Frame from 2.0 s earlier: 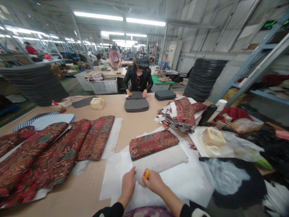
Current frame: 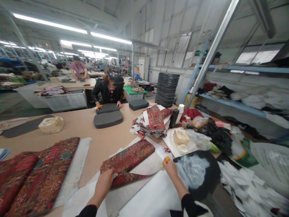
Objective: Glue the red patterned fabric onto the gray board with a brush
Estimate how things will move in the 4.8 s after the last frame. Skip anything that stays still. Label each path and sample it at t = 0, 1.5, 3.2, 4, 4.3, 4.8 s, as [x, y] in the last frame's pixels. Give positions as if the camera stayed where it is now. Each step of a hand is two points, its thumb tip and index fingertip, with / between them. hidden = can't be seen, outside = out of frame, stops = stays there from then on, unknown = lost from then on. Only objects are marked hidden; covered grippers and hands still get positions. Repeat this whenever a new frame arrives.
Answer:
yellow-handled glue brush: hidden [133, 192] [153, 168] [120, 206] [121, 205] [156, 170]
red patterned fabric panel with gray backing: [137, 171] [126, 160] stops
left hand: [111, 174]/[115, 171] [111, 211]/[114, 204] unknown

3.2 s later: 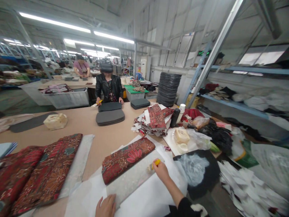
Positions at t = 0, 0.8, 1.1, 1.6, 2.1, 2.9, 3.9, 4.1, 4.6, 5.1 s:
yellow-handled glue brush: [154, 165] [123, 198] [123, 198] [157, 167] [160, 164] [157, 166] [156, 149] [141, 173] [140, 176] [125, 191]
red patterned fabric panel with gray backing: [135, 176] [135, 176] [135, 176] [135, 176] [135, 173] [131, 163] [129, 156] stops
right hand: [155, 163]/[154, 164] [120, 200]/[120, 201] [120, 199]/[120, 201] [154, 166]/[154, 169] [161, 161]/[159, 166] [159, 162]/[161, 166] [157, 145]/[158, 145] [142, 170]/[142, 170] [140, 178]/[139, 177] [128, 190]/[126, 189]

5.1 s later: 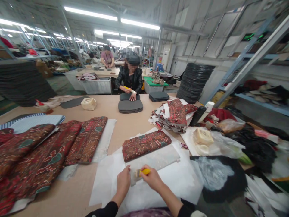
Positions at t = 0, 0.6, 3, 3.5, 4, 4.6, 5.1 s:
yellow-handled glue brush: [142, 172] [137, 175] [179, 160] [224, 171] [162, 167] [158, 166] [170, 162]
red patterned fabric panel with gray backing: [153, 162] [153, 162] [147, 145] stops
left hand: [127, 172]/[129, 166] [127, 174]/[129, 168] [124, 148]/[124, 147] unknown
right hand: [144, 172]/[143, 171] [138, 176]/[137, 177] [173, 156]/[174, 160] [224, 170]/[220, 171] [164, 167]/[162, 167] [162, 162]/[161, 163] unknown

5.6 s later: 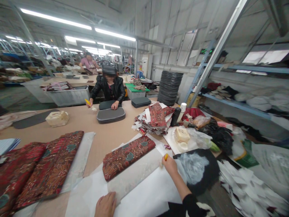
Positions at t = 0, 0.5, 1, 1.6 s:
yellow-handled glue brush: [165, 159] [136, 179] [120, 195] [133, 181]
left hand: [114, 200]/[115, 193] [109, 194]/[112, 187] [108, 194]/[111, 188] [112, 199]/[116, 198]
right hand: [163, 158]/[162, 160] [132, 182]/[131, 183] [121, 195]/[120, 196] [135, 178]/[134, 180]

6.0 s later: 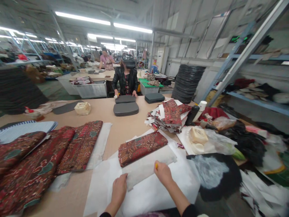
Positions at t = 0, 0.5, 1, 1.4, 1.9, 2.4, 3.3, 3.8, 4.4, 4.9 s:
yellow-handled glue brush: [156, 166] [133, 182] [135, 180] [156, 165] [160, 163] [133, 182] [165, 162] [174, 163] [176, 159] [155, 169]
red patterned fabric panel with gray backing: [149, 165] [149, 165] [149, 165] [149, 165] [149, 165] [149, 165] [149, 163] [141, 151] [142, 148] [142, 148]
left hand: [124, 180]/[127, 175] [122, 178]/[125, 174] [124, 180]/[127, 175] [127, 184]/[130, 184] [126, 181]/[129, 180] [124, 180]/[126, 176] [129, 173]/[130, 175] [118, 154]/[119, 154] [127, 182]/[132, 178] [124, 182]/[128, 174]
right hand: [152, 168]/[151, 169] [133, 184]/[133, 184] [135, 179]/[135, 179] [154, 165]/[154, 167] [157, 163]/[157, 165] [134, 183]/[134, 183] [165, 159]/[163, 162] [175, 160]/[176, 163] [174, 158]/[173, 158] [152, 170]/[150, 171]

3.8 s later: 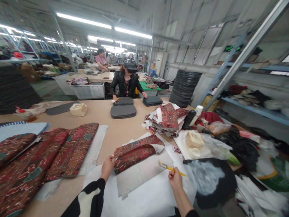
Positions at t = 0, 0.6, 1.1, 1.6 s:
yellow-handled glue brush: [171, 169] [173, 164] [151, 174] [131, 190]
left hand: [114, 158]/[115, 158] [121, 189]/[127, 184] [118, 188]/[122, 180] [117, 185]/[120, 177]
right hand: [172, 165]/[172, 168] [171, 164]/[169, 163] [148, 176]/[146, 176] [129, 191]/[128, 191]

